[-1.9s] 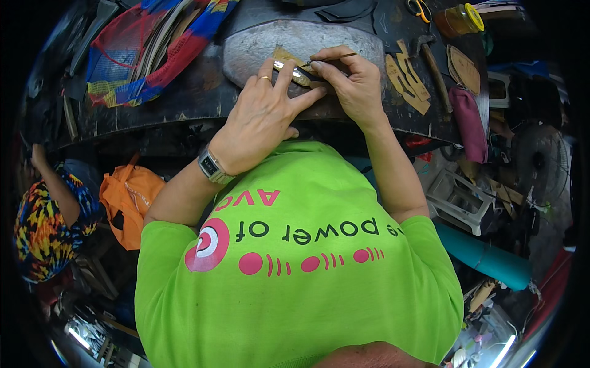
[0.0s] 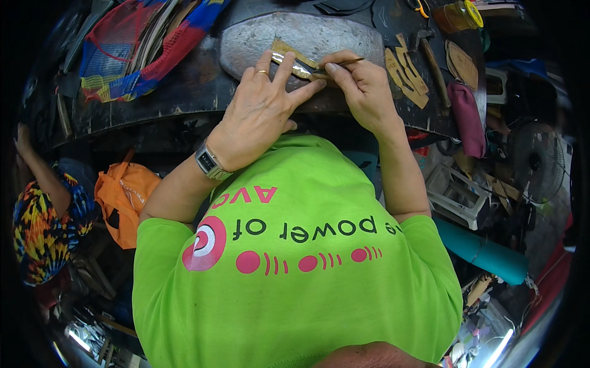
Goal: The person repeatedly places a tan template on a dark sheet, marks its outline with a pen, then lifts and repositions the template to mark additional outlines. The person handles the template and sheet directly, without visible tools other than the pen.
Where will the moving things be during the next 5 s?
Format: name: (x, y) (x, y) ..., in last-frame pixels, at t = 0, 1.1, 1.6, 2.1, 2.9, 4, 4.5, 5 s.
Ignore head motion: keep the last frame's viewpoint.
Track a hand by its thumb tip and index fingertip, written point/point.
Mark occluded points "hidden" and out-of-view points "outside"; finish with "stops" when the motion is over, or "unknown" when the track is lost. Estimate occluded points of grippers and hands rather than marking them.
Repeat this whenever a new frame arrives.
tan slotted cardboard template: (308, 66) (307, 66) (292, 59) (314, 71) (354, 27) (430, 35) (294, 62) (352, 48)
thin marking pen: (341, 63) (334, 62) (310, 43) (359, 58) hidden hidden hidden (392, 55)
curved black leather strip: (307, 65) (306, 65) (311, 67) (315, 69) hidden (384, 12) stops
curved black leather strip: hidden hidden hidden hidden hidden (314, 25) (313, 50) (311, 73)
curved black leather strip: hidden hidden hidden hidden hidden (318, 13) (314, 42) (310, 69)
left hand: (290, 117)/(323, 79) (291, 117)/(323, 79) (290, 115)/(323, 79) (292, 117)/(326, 80) (290, 69)/(293, 28) (298, 22)/(302, 16) (274, 64)/(283, 43) (284, 70)/(293, 47)
right hand: (331, 65)/(326, 67) (322, 64)/(320, 60) (300, 48)/(300, 43) (346, 57)/(344, 58) (368, 53)/(370, 48) (429, 53)/(431, 48) (325, 66)/(322, 57) (374, 67)/(372, 65)

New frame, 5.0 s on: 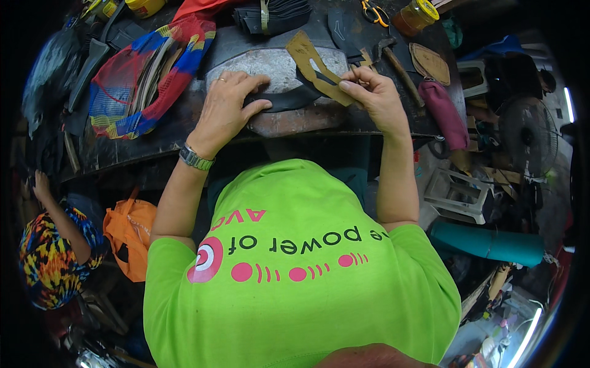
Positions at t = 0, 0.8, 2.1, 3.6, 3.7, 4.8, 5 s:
tan slotted cardboard template: (318, 72) (285, 75) (287, 101) stops
thin marking pen: (354, 70) (307, 74) (312, 90) (315, 96) (316, 96) (330, 99) (330, 99)
curved black leather strip: (286, 98) (247, 58) stops
left hand: (263, 102)/(267, 81) (245, 73)/(242, 62) (256, 104)/(258, 92) (271, 126)/(276, 101) (273, 130)/(278, 103) (280, 159)/(303, 110) (280, 156)/(302, 109)
right hand: (339, 85)/(338, 83) (299, 85)/(300, 83) (314, 97)/(307, 87) (317, 113)/(309, 92) (318, 113)/(310, 91) (329, 111)/(325, 95) (333, 109)/(327, 95)

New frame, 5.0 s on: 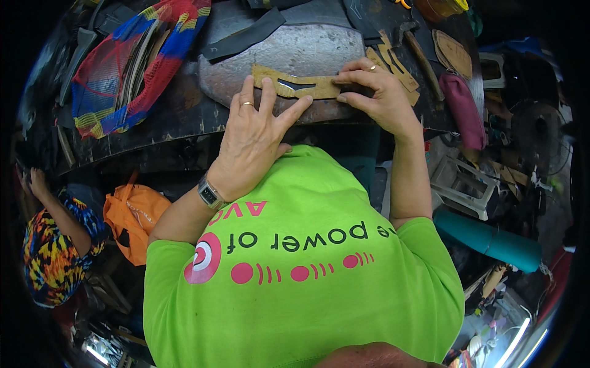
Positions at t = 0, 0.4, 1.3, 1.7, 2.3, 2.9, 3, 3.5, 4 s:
thin marking pen: (343, 85) (406, 64) (339, 80) (341, 81) (390, 59) (315, 68) (313, 68) (327, 76) (330, 64)
left hand: (284, 145)/(310, 96) (285, 141)/(310, 96) (286, 136)/(310, 95) (287, 138)/(316, 94) (281, 132)/(317, 90) (283, 123)/(313, 93) stops
right hand: (345, 96)/(340, 80) (394, 59)/(377, 46) (339, 94)/(336, 71) (340, 95)/(335, 71) (372, 57)/(357, 44) (304, 76)/(298, 69) (302, 76)/(295, 68) (315, 80)/(310, 74) (314, 72)/(307, 67)

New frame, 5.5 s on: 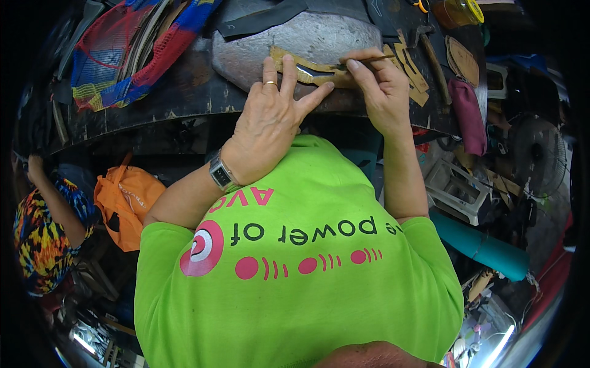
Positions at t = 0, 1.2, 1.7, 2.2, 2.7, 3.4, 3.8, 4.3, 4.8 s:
tan slotted cardboard template: (313, 73) (305, 71) (309, 70) (312, 71) (321, 69) outside (400, 31) (340, 59) (340, 59)
thin marking pen: (365, 60) (331, 57) (346, 65) (370, 56) hidden hidden hidden hidden (373, 11)
curved black leather strip: (313, 73) (308, 69) (310, 70) (313, 71) (321, 69) outside (371, 0) (371, 1) outside
left hand: (289, 108)/(329, 81) (290, 107)/(327, 80) (290, 107)/(329, 80) (289, 110)/(328, 80) (279, 75)/(285, 42) (247, 42)/(247, 29) (245, 47)/(246, 33) stops
right hand: (346, 64)/(338, 58) (319, 61)/(313, 56) (334, 70)/(327, 66) (355, 58)/(344, 52) (351, 81)/(351, 67) (387, 14)/(390, 14) (401, 41)/(400, 37) (374, 21)/(387, 26) (361, 16)/(379, 10)

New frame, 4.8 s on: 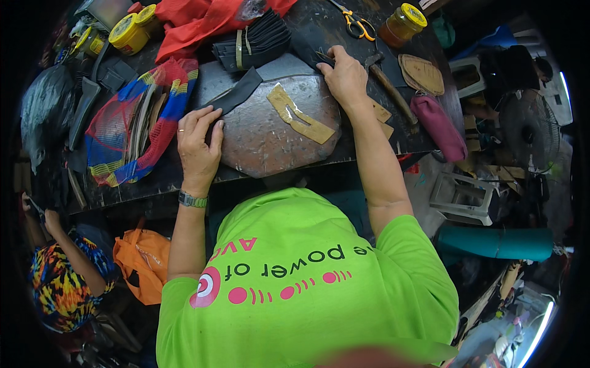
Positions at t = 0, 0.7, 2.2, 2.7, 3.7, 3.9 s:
tan slotted cardboard template: (298, 117) (298, 117) (298, 117) (294, 122) (292, 101) (275, 108)
thin marking pen: (325, 57) hidden (340, 50) (325, 117) (349, 92) hidden
curved black leather strip: (309, 47) (331, 41) (328, 43) (332, 49) stops
curved black leather strip: (235, 96) (236, 96) (238, 99) (241, 102) (264, 120) (261, 127)
left hand: (219, 124)/(217, 111) (218, 123)/(218, 111) (219, 125)/(218, 117) (221, 123)/(221, 112) (243, 133)/(247, 121) (251, 131)/(248, 108)
right hand: (316, 66)/(331, 54) (341, 50)/(348, 45) (330, 65)/(342, 53) (323, 135)/(327, 121) (330, 116)/(327, 104) (313, 108)/(302, 93)

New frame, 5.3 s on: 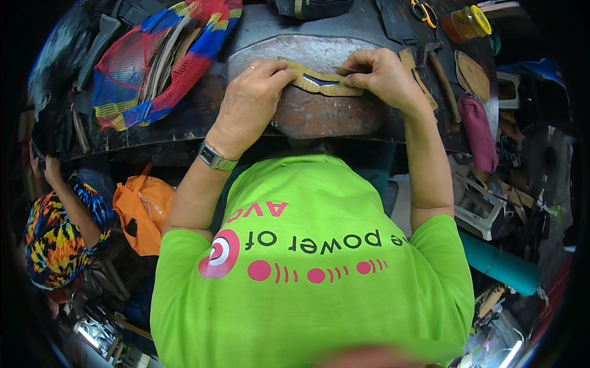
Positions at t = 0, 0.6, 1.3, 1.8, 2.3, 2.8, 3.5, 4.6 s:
thin marking pen: (343, 68) hidden hidden hidden (368, 76) (369, 76) (371, 77) (351, 67)
left hand: (280, 83)/(289, 74) (280, 86)/(292, 75) (277, 78)/(288, 58) (305, 120)/(318, 83) (312, 141)/(335, 90) (311, 143)/(337, 90) (311, 138)/(336, 89) (313, 138)/(338, 89)
right hand: (347, 80)/(343, 70) (360, 101)/(361, 82) (362, 97)/(358, 82) (362, 96)/(356, 81) (363, 94)/(353, 48) (367, 77)/(360, 54) (363, 92)/(363, 67) (344, 70)/(336, 60)

